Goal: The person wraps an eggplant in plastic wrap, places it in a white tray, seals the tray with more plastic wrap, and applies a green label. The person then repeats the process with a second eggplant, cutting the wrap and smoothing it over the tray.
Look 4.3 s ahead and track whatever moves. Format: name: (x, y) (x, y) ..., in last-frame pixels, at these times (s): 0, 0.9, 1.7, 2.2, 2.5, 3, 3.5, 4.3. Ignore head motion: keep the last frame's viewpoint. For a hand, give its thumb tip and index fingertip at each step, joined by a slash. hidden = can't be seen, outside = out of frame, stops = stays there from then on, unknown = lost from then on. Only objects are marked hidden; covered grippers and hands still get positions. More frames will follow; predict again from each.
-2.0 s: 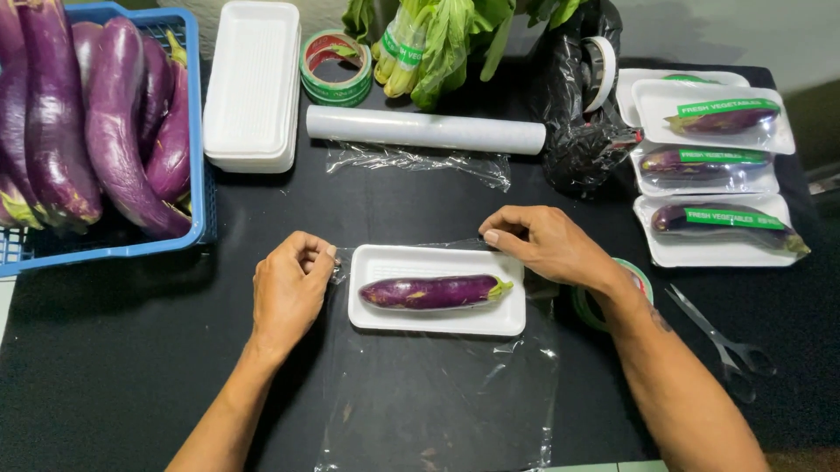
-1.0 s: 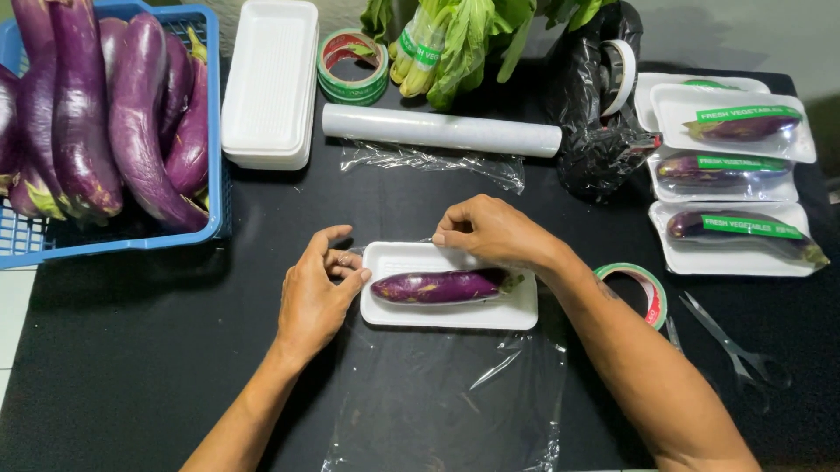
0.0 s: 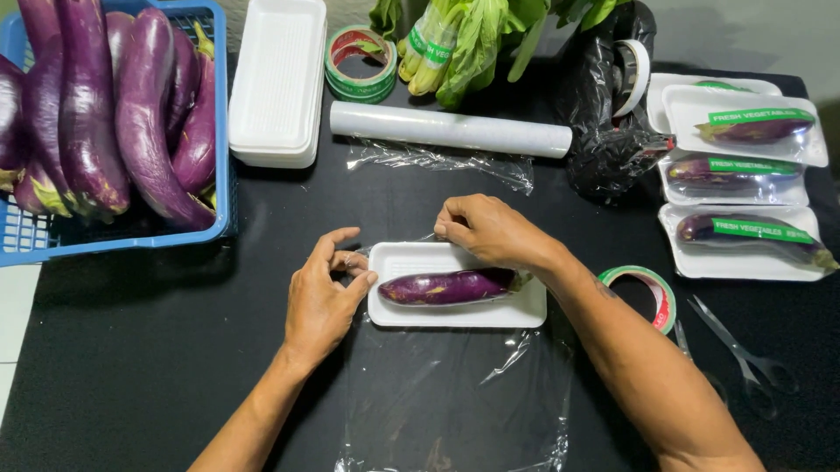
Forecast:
slender purple eggplant: (451, 287) (453, 314) (449, 303) (447, 292) stops
left hand: (371, 280)/(357, 232) (373, 279)/(359, 235) (371, 281)/(355, 231) (370, 281)/(353, 228) (369, 279)/(351, 226) (369, 280)/(347, 224) stops
right hand: (438, 226)/(446, 241) (421, 242)/(426, 253) (401, 241)/(402, 249) (380, 241)/(384, 246) (375, 237)/(380, 243) (362, 244)/(370, 248) (356, 240)/(366, 247) (520, 219)/(511, 212)

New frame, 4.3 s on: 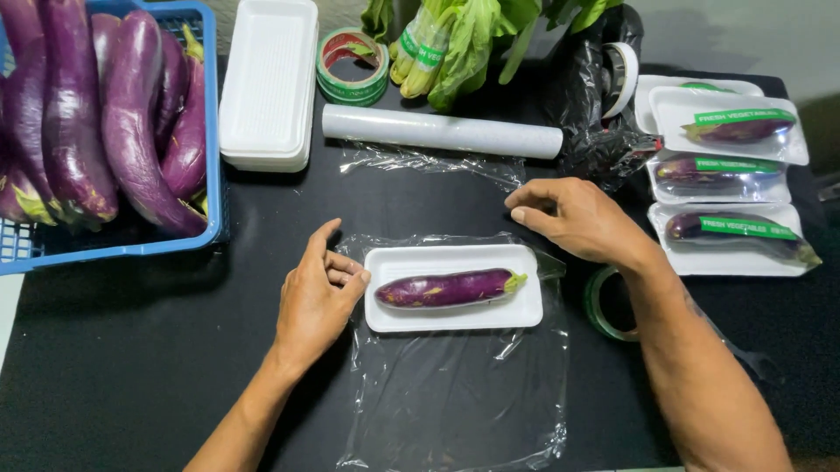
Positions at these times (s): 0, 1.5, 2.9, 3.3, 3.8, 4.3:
left hand: (364, 274)/(335, 219) (368, 254)/(369, 225) (369, 254)/(373, 233) (373, 256)/(373, 241) (494, 232)/(489, 200) (535, 233)/(535, 234)
right hand: (512, 212)/(503, 206) (565, 246)/(557, 239) (552, 228)/(549, 223) (550, 238)/(549, 228) (555, 239)/(552, 228) (564, 371)/(574, 369)

